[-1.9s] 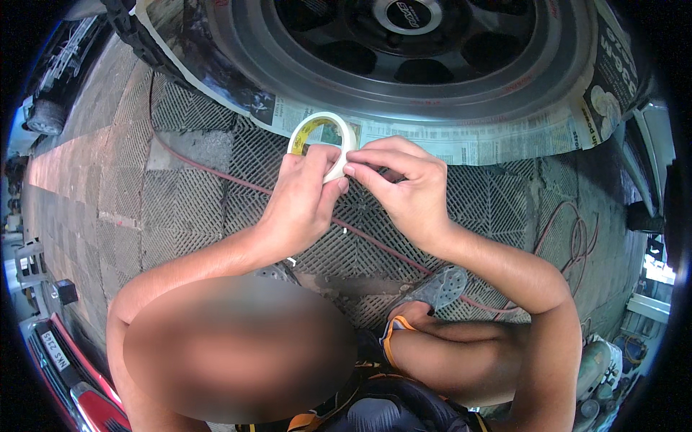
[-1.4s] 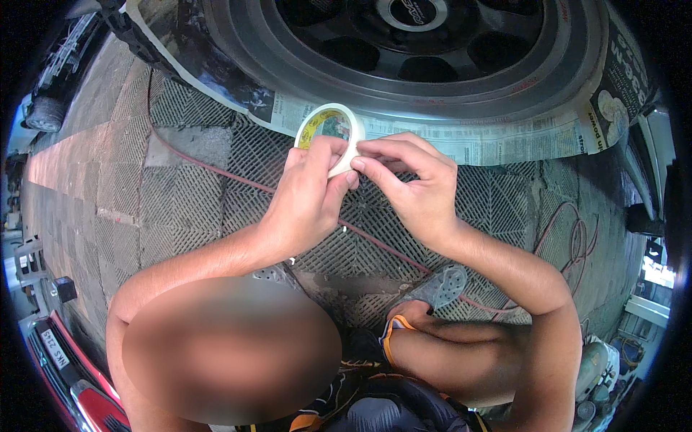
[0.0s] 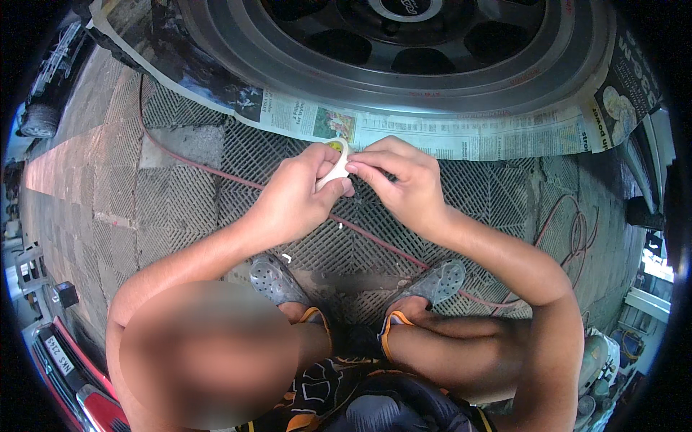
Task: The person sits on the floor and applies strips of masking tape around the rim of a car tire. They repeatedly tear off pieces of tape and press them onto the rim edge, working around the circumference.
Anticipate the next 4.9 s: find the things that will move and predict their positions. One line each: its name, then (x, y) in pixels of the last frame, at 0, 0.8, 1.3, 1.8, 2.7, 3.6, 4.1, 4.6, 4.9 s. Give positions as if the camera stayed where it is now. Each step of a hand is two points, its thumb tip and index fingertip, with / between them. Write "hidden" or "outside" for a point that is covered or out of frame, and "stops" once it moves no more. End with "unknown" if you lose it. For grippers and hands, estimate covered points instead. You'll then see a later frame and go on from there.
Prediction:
roll of white masking tape: (330, 162) (311, 180) (184, 236) (185, 244) (206, 252) stops
strip of masking tape: hidden (352, 174) (431, 132) (538, 134) (420, 43) outside hidden hidden hidden
left hand: (344, 182)/(341, 165) (316, 191)/(317, 213) (196, 240)/(195, 239) (220, 247)/(218, 236) (376, 42)/(382, 30) unknown
right hand: (357, 171)/(358, 160) (381, 153)/(386, 155) (465, 116)/(470, 114) (563, 156)/(575, 142) (457, 66)/(466, 51) (536, 14)/(560, 15) unknown

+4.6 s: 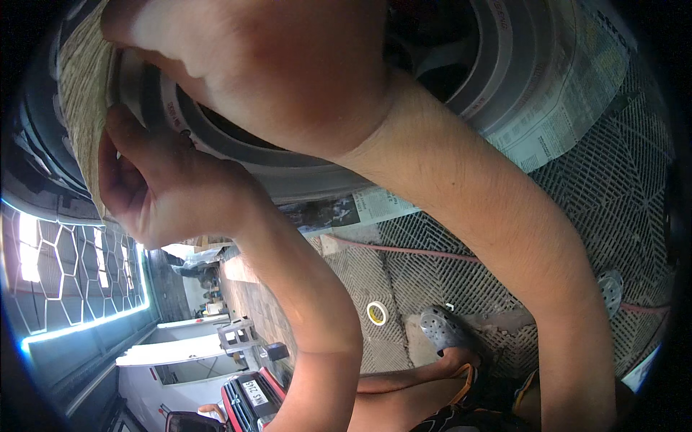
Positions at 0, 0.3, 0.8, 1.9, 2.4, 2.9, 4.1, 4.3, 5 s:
strip of masking tape: (114, 76) (116, 75) (127, 71) (124, 65) (181, 158) (188, 100) (150, 80) (137, 73) (150, 76)
left hand: (121, 110)/(114, 121) (120, 114)/(112, 127) (119, 111)/(110, 124) (121, 102)/(119, 118) (142, 179)/(136, 185) (148, 124)/(145, 144) (146, 113)/(134, 117) (145, 116)/(134, 122) (149, 121)/(136, 122)
right hand: (142, 11)/(169, 2) (164, 13)/(190, 6) (155, 14)/(172, 2) (154, 16)/outside (152, 102)/(140, 77) (203, 95)/(180, 60) (193, 19)/outside (186, 12)/(154, 3) (187, 14)/outside

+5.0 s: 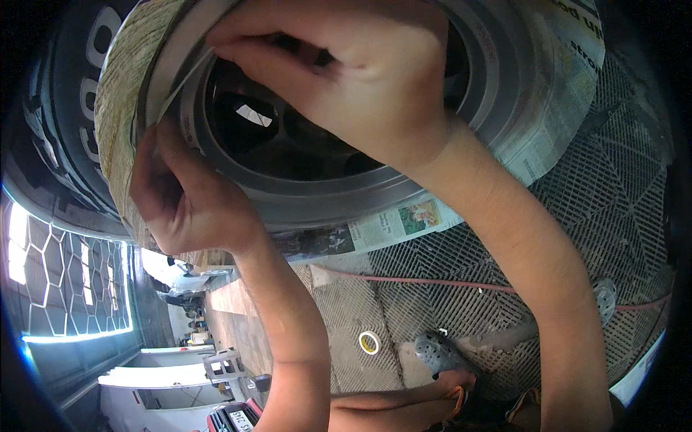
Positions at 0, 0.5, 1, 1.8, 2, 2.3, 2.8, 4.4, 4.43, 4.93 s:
strip of masking tape: (184, 82) (162, 72) (155, 75) (148, 81) (152, 72) (147, 71) (144, 79) (143, 81) stops
left hand: (167, 130)/(153, 130) (150, 123)/(142, 132) (146, 120)/(141, 132) (149, 114)/(142, 125) (149, 113)/(139, 123) (142, 116)/(129, 127) (142, 116)/(131, 131) (139, 119)/(141, 141) (137, 120)/(142, 142) (160, 135)/(152, 131)
right hand: (243, 28)/(235, 3) (222, 24)/(217, 5) (192, 60)/(211, 23) (196, 34)/(220, 22) (197, 12)/(220, 4) (204, 21)/(220, 14) (199, 33)/(216, 20) (206, 45)/(213, 28) (205, 46)/(213, 29) (216, 39)/(222, 22)

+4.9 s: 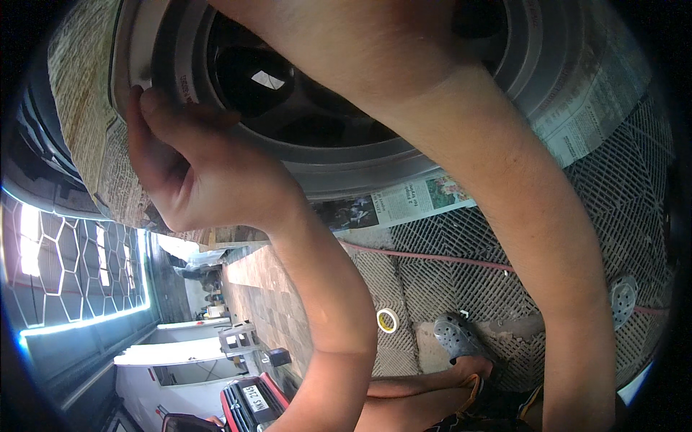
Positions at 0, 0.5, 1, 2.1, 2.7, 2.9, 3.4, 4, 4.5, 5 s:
left hand: (150, 98)/(145, 98) (145, 105)/(133, 94) (145, 102)/(133, 89) (109, 175)/(88, 128) (173, 123)/(159, 80) (184, 95)/(168, 55) (219, 36)/(156, 8) (255, 12)/outside (455, 128)/(441, 77) (584, 135)/(542, 45)
right hand: outside outside outside (197, 22)/outside outside outside (471, 106)/(442, 87) (488, 182)/(473, 168) (557, 300)/(569, 286) (605, 366)/(616, 335)

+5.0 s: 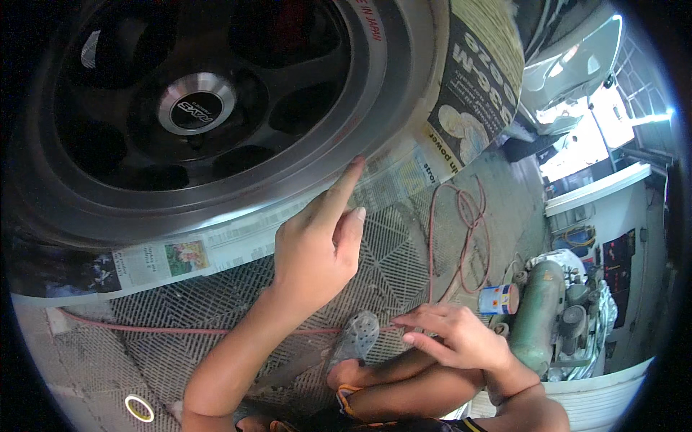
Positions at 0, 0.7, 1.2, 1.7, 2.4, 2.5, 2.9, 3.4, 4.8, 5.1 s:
roll of white masking tape: (138, 408) (138, 408) (138, 408) (138, 408) (151, 373) (154, 370) (157, 359) (159, 363) (160, 374) (163, 375)
left hand: (358, 218)/(357, 162) (415, 158)/(418, 95) (370, 225)/(374, 194) (127, 409)/(123, 407) (166, 398)/(160, 385) (168, 393)/(162, 381) (176, 375)/(157, 354) (177, 378)/(160, 358) (182, 384)/(168, 367) (184, 384)/(170, 367)
right hand: (407, 346)/(400, 330) (394, 363)/(384, 343) (411, 359)/(399, 339) (404, 283)/(395, 270) (178, 372)/(157, 361) (168, 364)/(146, 352) (171, 369)/(167, 363) (174, 367)/(172, 360) (177, 369)/(176, 363) (181, 369)/(178, 361)

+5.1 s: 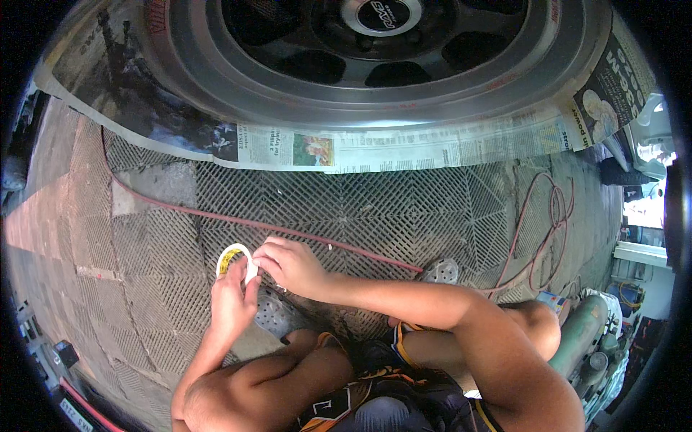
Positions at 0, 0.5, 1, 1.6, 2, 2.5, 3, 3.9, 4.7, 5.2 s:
roll of white masking tape: (236, 266) (239, 260) (244, 259) (247, 253) (247, 260) (238, 254) (240, 257) (215, 317) stops
strip of masking tape: hidden hidden hidden (263, 247) (255, 252) (266, 243) (270, 251) (491, 172) (510, 77) (529, 87)
left hand: (255, 279)/(247, 259) (253, 271)/(246, 252) (250, 262)/(251, 260) (248, 258)/(252, 268) (241, 261)/(252, 269) (248, 261)/(255, 264) (251, 260)/(257, 264) (257, 266)/(258, 247) (480, 69)/(480, 63) (524, 74)/(531, 67)
right hand: (260, 262)/(260, 254) (254, 265)/(255, 247) (258, 252)/(261, 244) (275, 239)/(277, 234) (263, 247)/(271, 238) (272, 233)/(274, 226) (280, 245)/(282, 240) (515, 173)/(515, 165) (537, 104)/(536, 98) (506, 102)/(523, 99)

